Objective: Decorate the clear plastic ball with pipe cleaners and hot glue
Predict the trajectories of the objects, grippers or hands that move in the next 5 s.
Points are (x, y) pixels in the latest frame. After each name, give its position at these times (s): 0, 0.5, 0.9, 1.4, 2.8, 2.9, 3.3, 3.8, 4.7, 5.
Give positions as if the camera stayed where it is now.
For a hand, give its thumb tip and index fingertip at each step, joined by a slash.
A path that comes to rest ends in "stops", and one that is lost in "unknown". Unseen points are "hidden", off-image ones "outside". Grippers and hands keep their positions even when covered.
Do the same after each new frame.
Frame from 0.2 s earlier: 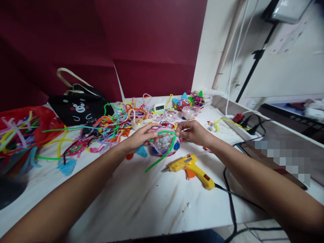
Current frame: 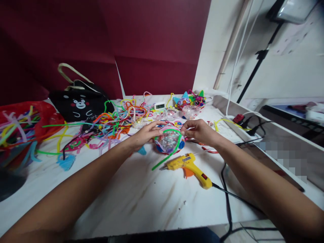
left hand: (164, 133)/(167, 125) (164, 135)/(167, 127) (165, 134)/(168, 128) (166, 133)/(168, 128) (176, 133)/(168, 128) (176, 132)/(169, 127) (177, 133)/(172, 127) (178, 131)/(174, 127) (174, 131)/(175, 126) (173, 132)/(174, 127)

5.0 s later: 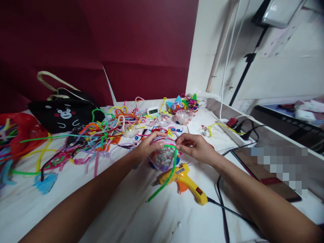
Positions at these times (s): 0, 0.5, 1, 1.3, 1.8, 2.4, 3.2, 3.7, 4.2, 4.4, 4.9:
left hand: (165, 143)/(167, 137) (165, 144)/(166, 137) (163, 141)/(167, 136) (155, 146)/(162, 136) (154, 149)/(159, 138) (154, 148)/(158, 138) (154, 148)/(158, 138) (154, 148)/(158, 138) (153, 146)/(158, 136) (152, 148)/(157, 135) (152, 149)/(157, 138)

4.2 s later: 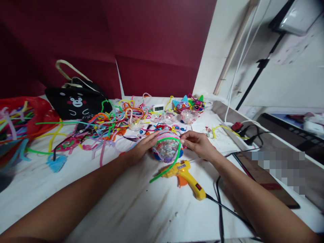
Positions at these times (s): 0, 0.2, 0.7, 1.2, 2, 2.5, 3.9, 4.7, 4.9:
left hand: (158, 139)/(163, 131) (156, 141)/(162, 130) (157, 142)/(162, 132) (157, 140)/(161, 132) (160, 139)/(163, 133) (159, 140)/(163, 134) (159, 141)/(169, 134) (164, 145)/(173, 137) (163, 145)/(172, 137)

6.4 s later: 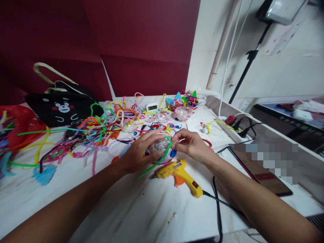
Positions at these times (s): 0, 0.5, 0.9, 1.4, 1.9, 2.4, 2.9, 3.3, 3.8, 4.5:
yellow hot glue gun: (180, 171) (180, 171) (180, 171) (180, 170) (180, 170) (197, 144) (204, 147) (198, 149) (195, 150) (194, 153)
left hand: (163, 153)/(165, 138) (160, 150)/(165, 137) (159, 147)/(165, 136) (154, 143)/(162, 136) (151, 144)/(159, 135) (150, 143)/(158, 134) (151, 143)/(159, 135) stops
right hand: (170, 147)/(174, 143) (173, 145)/(174, 143) (183, 151)/(182, 152) (186, 185)/(189, 181) (188, 179)/(187, 177) (205, 163)/(206, 152) (197, 158)/(201, 151) (193, 161)/(192, 156) (191, 160)/(191, 155) (192, 165)/(190, 160)

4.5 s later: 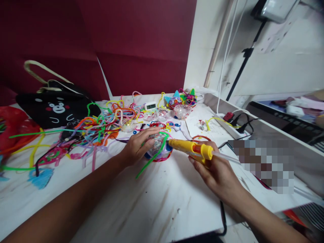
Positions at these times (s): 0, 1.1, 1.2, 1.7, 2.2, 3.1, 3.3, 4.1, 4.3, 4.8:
yellow hot glue gun: (195, 150) (195, 151) (195, 150) (195, 151) (195, 150) (194, 154) (193, 155) (195, 151) (194, 154) (194, 158)
right hand: (194, 161)/(192, 156) (195, 162)/(193, 157) (195, 161)/(192, 154) (195, 162)/(193, 156) (194, 161)/(192, 155) (194, 164)/(192, 159) (193, 165)/(192, 159) (193, 162)/(192, 156) (193, 164)/(192, 158) (193, 168)/(191, 163)

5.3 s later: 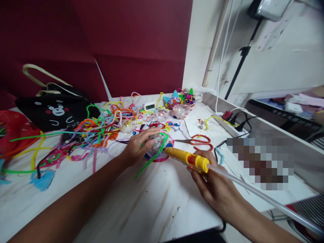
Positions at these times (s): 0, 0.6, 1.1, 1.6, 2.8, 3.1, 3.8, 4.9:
yellow hot glue gun: (192, 160) (193, 161) (193, 162) (192, 162) (191, 163) (193, 161) (194, 152) (188, 174)
right hand: (193, 169)/(190, 164) (194, 170)/(191, 164) (193, 170)/(191, 164) (192, 172)/(189, 165) (192, 172)/(190, 166) (193, 170)/(190, 163) (193, 162)/(192, 156) (187, 161)/(184, 155)

